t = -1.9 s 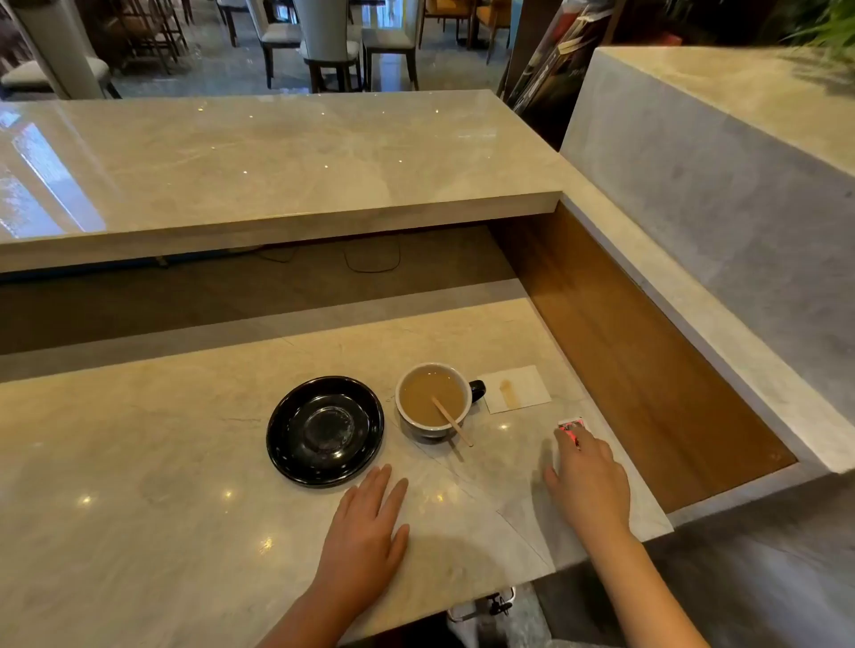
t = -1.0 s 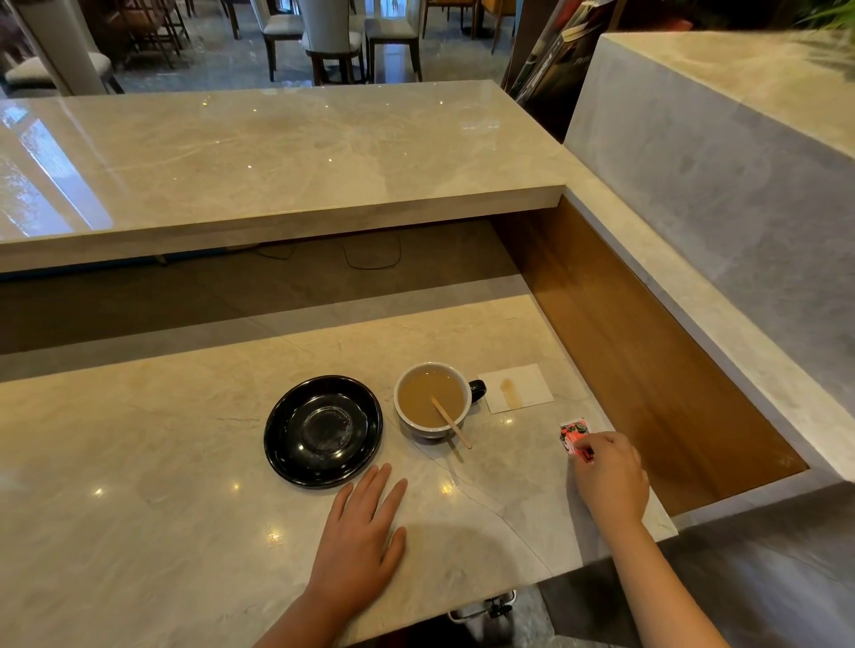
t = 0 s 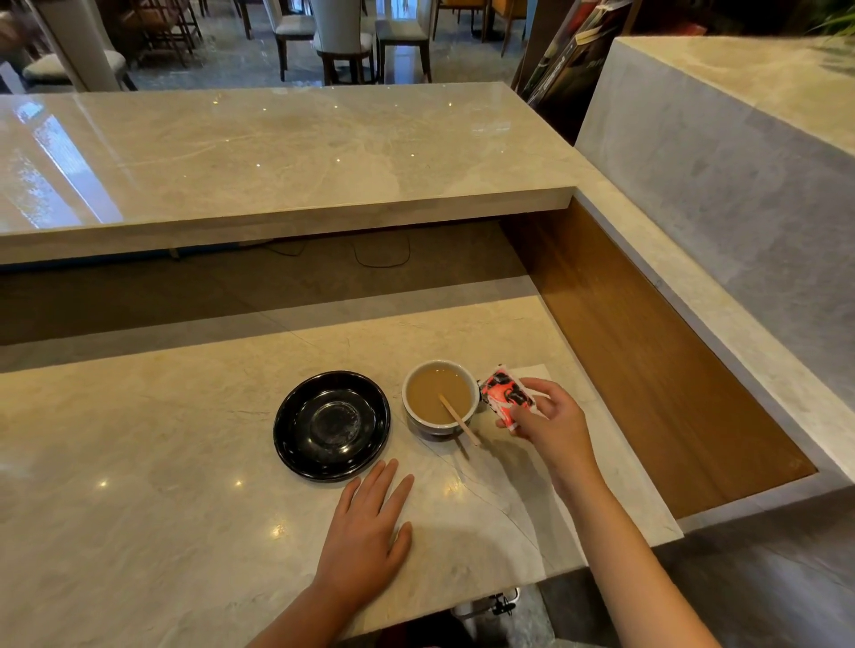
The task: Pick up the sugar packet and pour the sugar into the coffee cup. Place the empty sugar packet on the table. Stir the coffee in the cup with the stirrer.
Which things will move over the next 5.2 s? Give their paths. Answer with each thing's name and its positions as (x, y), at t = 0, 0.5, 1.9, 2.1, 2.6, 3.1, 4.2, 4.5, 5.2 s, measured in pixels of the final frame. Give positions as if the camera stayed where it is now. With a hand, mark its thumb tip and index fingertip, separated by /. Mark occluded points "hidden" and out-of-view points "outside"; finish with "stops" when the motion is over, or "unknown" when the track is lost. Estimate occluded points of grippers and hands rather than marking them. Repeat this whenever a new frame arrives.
red and black sugar packet: (508, 397) (476, 377) (564, 389) (571, 405) (588, 442) stops
wooden stirrer: (460, 420) (460, 420) (460, 420) (460, 420) (460, 420) (460, 420) (461, 385) (475, 382) (459, 384)
right hand: (510, 409)/(513, 381) (487, 383)/(476, 359) (562, 404)/(566, 397) (583, 419)/(582, 409) (605, 444)/(605, 439) (570, 459)/(576, 436) (467, 384)/(461, 375) (485, 377)/(475, 379) (476, 385)/(465, 378)

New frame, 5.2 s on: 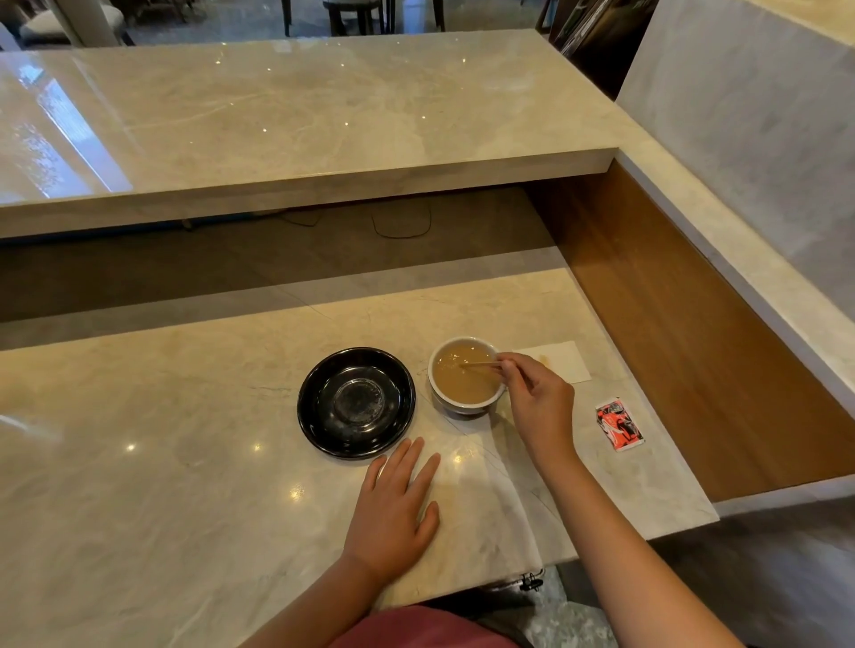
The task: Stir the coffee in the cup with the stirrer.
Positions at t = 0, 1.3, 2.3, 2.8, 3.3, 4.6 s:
wooden stirrer: (489, 363) (510, 363) (501, 361) (509, 384) (504, 360) (548, 393)
right hand: (509, 365)/(496, 357) (531, 359)/(515, 360) (520, 358)/(505, 357) (527, 372)/(511, 375) (528, 360)/(511, 358) (607, 390)/(590, 387)

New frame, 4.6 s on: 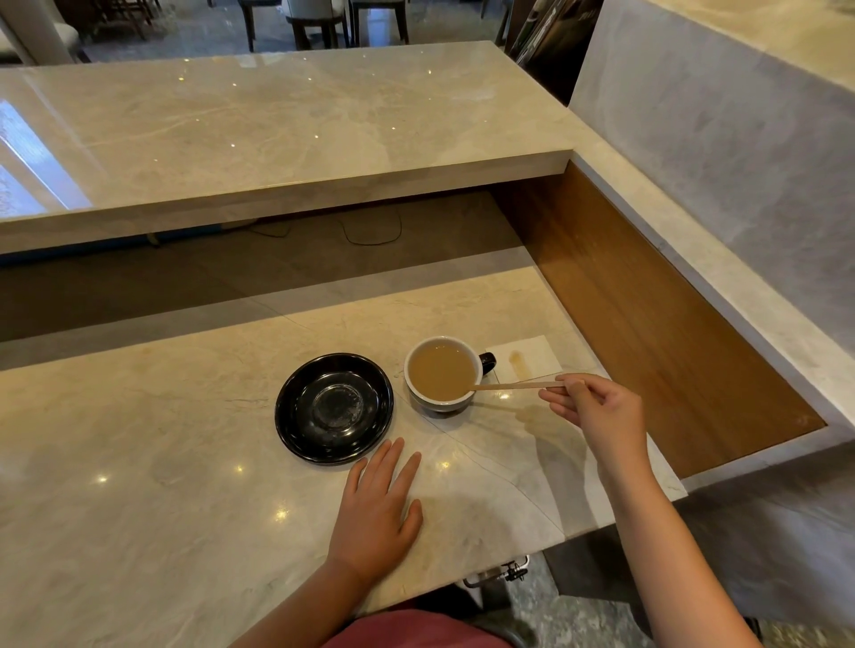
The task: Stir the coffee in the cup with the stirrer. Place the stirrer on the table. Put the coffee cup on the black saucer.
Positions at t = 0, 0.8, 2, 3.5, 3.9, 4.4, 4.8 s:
wooden stirrer: (520, 385) (534, 370) (518, 380) stops
black coffee cup with white rim: (444, 374) (444, 374) (444, 374) (404, 373) (338, 374) (316, 387) (316, 390)
right hand: (573, 377)/(557, 375) (546, 388)/(537, 376) (494, 420)/(493, 386) (407, 414)/(375, 336) (344, 416)/(308, 341) (320, 429)/(286, 359) (321, 432)/(288, 363)

